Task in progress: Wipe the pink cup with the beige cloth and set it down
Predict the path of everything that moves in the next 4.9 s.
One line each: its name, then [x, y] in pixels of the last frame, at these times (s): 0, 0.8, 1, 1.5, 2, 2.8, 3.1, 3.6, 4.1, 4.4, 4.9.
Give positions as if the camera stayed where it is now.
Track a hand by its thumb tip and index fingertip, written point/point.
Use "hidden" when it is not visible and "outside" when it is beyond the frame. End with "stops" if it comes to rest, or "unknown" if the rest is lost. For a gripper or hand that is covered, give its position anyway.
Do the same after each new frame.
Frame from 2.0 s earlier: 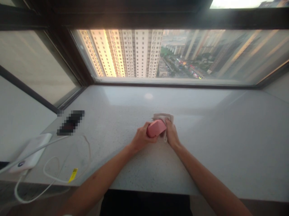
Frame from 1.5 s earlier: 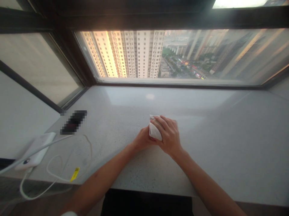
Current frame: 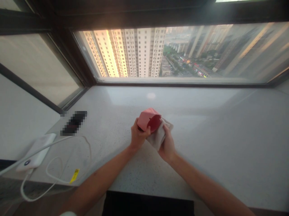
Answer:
pink cup: [149, 121] [161, 143] [157, 130] [155, 127] [147, 128] [155, 128] [150, 132] [158, 127] [158, 128] [157, 129] [160, 127]
beige cloth: [159, 134] [159, 128] [166, 120] [163, 126] [154, 130] [163, 123] [155, 129] [169, 122] [167, 120] [166, 125] [169, 123]
left hand: [151, 128]/[146, 126] [160, 140]/[160, 136] [155, 131]/[154, 127] [157, 133]/[154, 119] [150, 129]/[151, 125] [151, 131]/[154, 123] [152, 131]/[154, 125] [157, 133]/[156, 123] [160, 134]/[156, 122] stops
right hand: [165, 123]/[155, 121] [160, 129]/[151, 130] [166, 123]/[158, 116] [163, 128]/[162, 117] [155, 135]/[150, 123] [162, 129]/[158, 117] [154, 136]/[150, 122] [167, 125]/[164, 115] [166, 123]/[160, 117] [164, 127]/[159, 119] [169, 119]/[162, 119]

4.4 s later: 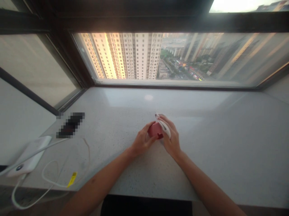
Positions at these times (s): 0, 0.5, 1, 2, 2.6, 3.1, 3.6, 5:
pink cup: [155, 130] [158, 129] [157, 133] [152, 123] [146, 120] [150, 122] stops
beige cloth: [164, 126] [167, 125] [165, 126] [166, 125] [159, 131] [160, 133] [159, 132] [154, 156]
left hand: [157, 137]/[155, 124] [159, 137]/[155, 124] [159, 142]/[158, 128] [146, 120]/[151, 119] [140, 117]/[140, 112] [152, 132]/[146, 116] [151, 131]/[147, 117] [137, 119]/[136, 112]
right hand: [162, 128]/[158, 120] [167, 121]/[160, 120] [163, 129]/[158, 119] [163, 125]/[164, 115] [165, 125]/[159, 121] [165, 124]/[159, 126] [163, 124]/[159, 130] [163, 123]/[164, 115]

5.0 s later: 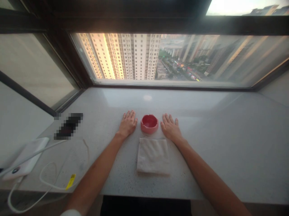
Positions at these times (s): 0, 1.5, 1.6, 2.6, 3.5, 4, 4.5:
pink cup: [149, 124] [149, 124] [149, 124] [195, 115] [207, 119] stops
beige cloth: [154, 156] [154, 156] [154, 156] [154, 156] [221, 143] [230, 149] [230, 149]
right hand: [162, 123]/[163, 116] [162, 123]/[163, 116] [162, 123]/[163, 116] [188, 117]/[186, 111] [211, 147]/[211, 136] [164, 119]/[165, 113] [165, 120]/[165, 114]

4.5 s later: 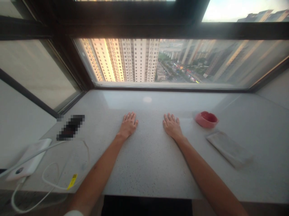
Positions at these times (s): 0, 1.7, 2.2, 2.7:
pink cup: [206, 120] [146, 110] [118, 119] [118, 119]
left hand: [137, 121]/[135, 114] [159, 150]/[154, 149] [163, 172]/[156, 167] [169, 174]/[160, 169]
right hand: [164, 121]/[165, 115] [141, 115]/[138, 109] [150, 122]/[145, 113] unknown

